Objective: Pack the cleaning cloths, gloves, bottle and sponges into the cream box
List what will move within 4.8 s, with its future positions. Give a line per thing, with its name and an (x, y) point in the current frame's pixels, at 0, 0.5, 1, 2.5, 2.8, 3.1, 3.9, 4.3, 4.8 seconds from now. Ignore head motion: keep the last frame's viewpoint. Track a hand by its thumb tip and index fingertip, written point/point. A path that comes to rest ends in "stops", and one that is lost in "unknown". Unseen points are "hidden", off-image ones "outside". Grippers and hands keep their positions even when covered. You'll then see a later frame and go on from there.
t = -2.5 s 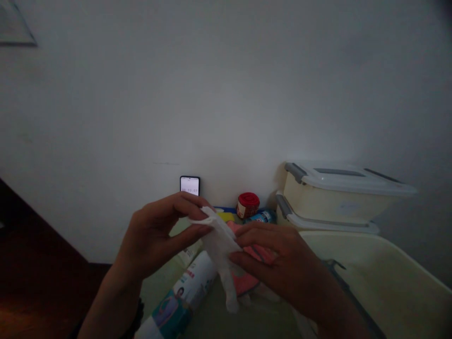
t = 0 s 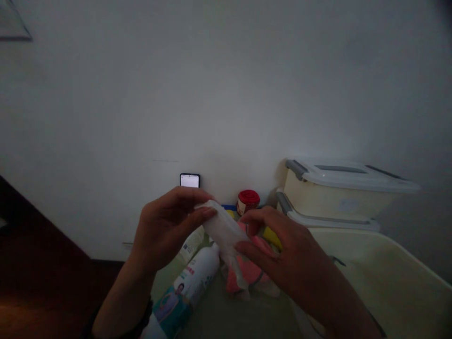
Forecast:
white glove: (226, 235) (222, 255) (230, 256) (268, 231) (276, 225) (280, 228) (267, 230) (275, 229) (267, 232)
left hand: (212, 211)/(210, 199) (228, 236)/(240, 225) (232, 234)/(236, 210) (228, 246)/(231, 264) (222, 230)/(226, 218) (223, 235)/(230, 231) (234, 253)/(239, 250) (228, 248)/(232, 244) (226, 256)/(223, 261)
right hand: (243, 244)/(241, 227) (237, 239)/(237, 236) (243, 228)/(244, 228) (303, 191)/(305, 195) (325, 189)/(326, 197) (325, 186)/(328, 198) (287, 197)/(287, 201) (302, 190)/(303, 195) (291, 194)/(293, 197)

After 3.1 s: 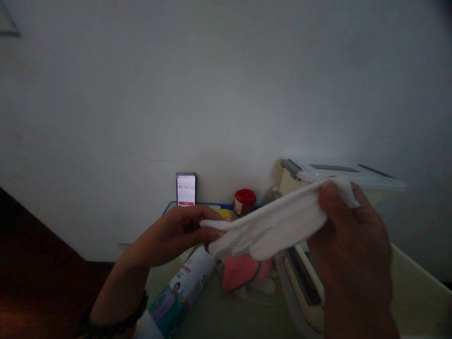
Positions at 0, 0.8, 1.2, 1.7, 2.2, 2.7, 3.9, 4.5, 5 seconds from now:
white glove: (277, 224) (264, 227) (272, 225) (264, 229) (238, 240) (234, 240) (229, 233) (227, 234) (234, 258)
left hand: (220, 233)/(227, 229) (231, 250)/(237, 247) (225, 245)/(229, 242) (223, 254)/(220, 259) (238, 258)/(236, 238) (229, 235)/(235, 231) (224, 223)/(220, 217) (228, 219)/(223, 214) (218, 221)/(220, 213)
right hand: (321, 182)/(324, 194) (285, 193)/(284, 198) (299, 187)/(299, 192) (288, 190)/(290, 194) (237, 219)/(244, 213) (243, 217)/(243, 214) (234, 219)/(232, 228) (235, 222)/(228, 213) (242, 223)/(230, 222)

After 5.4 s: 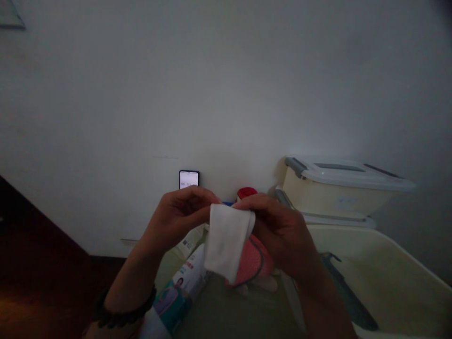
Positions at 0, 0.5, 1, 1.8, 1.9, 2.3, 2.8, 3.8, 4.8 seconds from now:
white glove: (227, 241) (232, 236) (230, 229) (225, 230) (227, 231) (224, 235) (224, 234) (223, 245) (227, 255)
left hand: (219, 211)/(218, 206) (220, 212)/(214, 205) (218, 202)/(215, 205) (224, 209)/(214, 201) (225, 216)/(216, 197) (225, 220)/(221, 214) (215, 223)/(220, 221) (215, 218)/(222, 214) (207, 232)/(208, 229)
right hand: (242, 221)/(235, 210) (251, 216)/(240, 221) (252, 210)/(234, 210) (237, 211)/(235, 202) (239, 209)/(235, 202) (228, 224)/(226, 215) (221, 234)/(222, 222) (224, 239)/(221, 236) (229, 242)/(221, 245)

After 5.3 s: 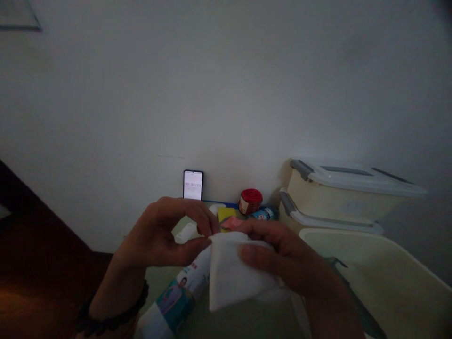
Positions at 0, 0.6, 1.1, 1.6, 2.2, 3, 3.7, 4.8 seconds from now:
white glove: (237, 271) (234, 240) (229, 229) (221, 233) (214, 223) (220, 230) (234, 221) (373, 238)
open cream box: (379, 285) (379, 285) (379, 285) (379, 285) (379, 285) (379, 285) (379, 285) (420, 318)
left hand: (209, 244)/(207, 242) (212, 223)/(221, 211) (222, 223)/(226, 215) (225, 223)/(230, 213) (227, 225)/(233, 217) (229, 222)/(229, 216) (238, 232)/(241, 223) (332, 266)/(304, 244)
right hand: (239, 252)/(228, 248) (239, 232)/(231, 228) (239, 225)/(239, 212) (240, 225)/(235, 230) (236, 223)/(230, 227) (237, 218)/(242, 208) (237, 216)/(233, 213) (384, 230)/(359, 223)

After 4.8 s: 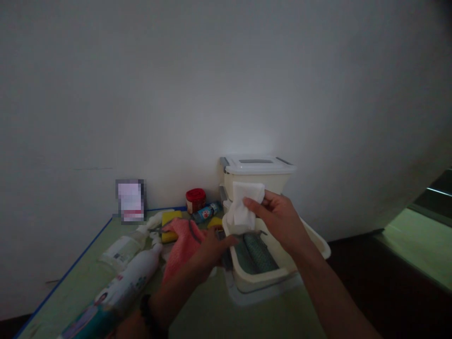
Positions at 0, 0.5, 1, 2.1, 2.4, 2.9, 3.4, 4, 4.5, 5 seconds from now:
white glove: (244, 207) (233, 206) (213, 236) (211, 231) (212, 234) (213, 239) (214, 240) (246, 253) (259, 251) (228, 251)
open cream box: (272, 252) (224, 248) (193, 258) (192, 257) (194, 258) (196, 258) (196, 259) (234, 255) (251, 263) (216, 263)
left hand: (239, 238)/(228, 227) (171, 231)/(164, 213) (156, 253)/(147, 231) (158, 259)/(149, 238) (157, 258)/(150, 236) (158, 258)/(151, 237) (158, 258)/(151, 236) (191, 248)/(187, 226) (210, 249)/(202, 224) (165, 257)/(159, 228)
right hand: (244, 199)/(240, 199) (235, 201)/(231, 198) (215, 233)/(211, 231) (211, 231)/(213, 223) (213, 228)/(220, 220) (219, 251)/(219, 241) (220, 255)/(220, 246) (233, 235)/(239, 237) (260, 254)/(259, 246) (232, 250)/(229, 249)

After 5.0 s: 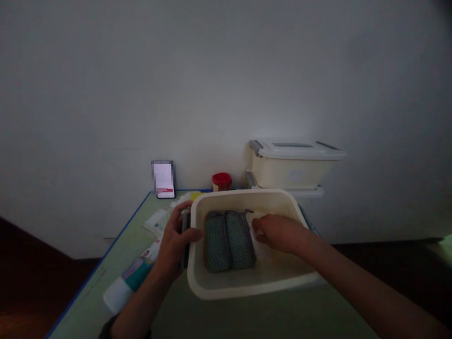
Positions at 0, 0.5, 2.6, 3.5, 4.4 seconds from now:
white glove: (257, 234) (300, 243) (296, 244) stops
open cream box: (251, 243) (293, 240) (291, 234) stops
white glove: (182, 199) (182, 199) (183, 200) (176, 180) (170, 192)
yellow sponge: (196, 196) (196, 196) (196, 196) (182, 213) (186, 215)
left hand: (201, 230)/(193, 204) (246, 223)/(236, 204) (168, 216)/(173, 206) (163, 204)/(167, 196) (172, 201)/(175, 190)
right hand: (261, 234)/(257, 233) (295, 230)/(295, 231) (185, 198)/(188, 193) (187, 174)/(192, 178) (175, 178)/(175, 182)

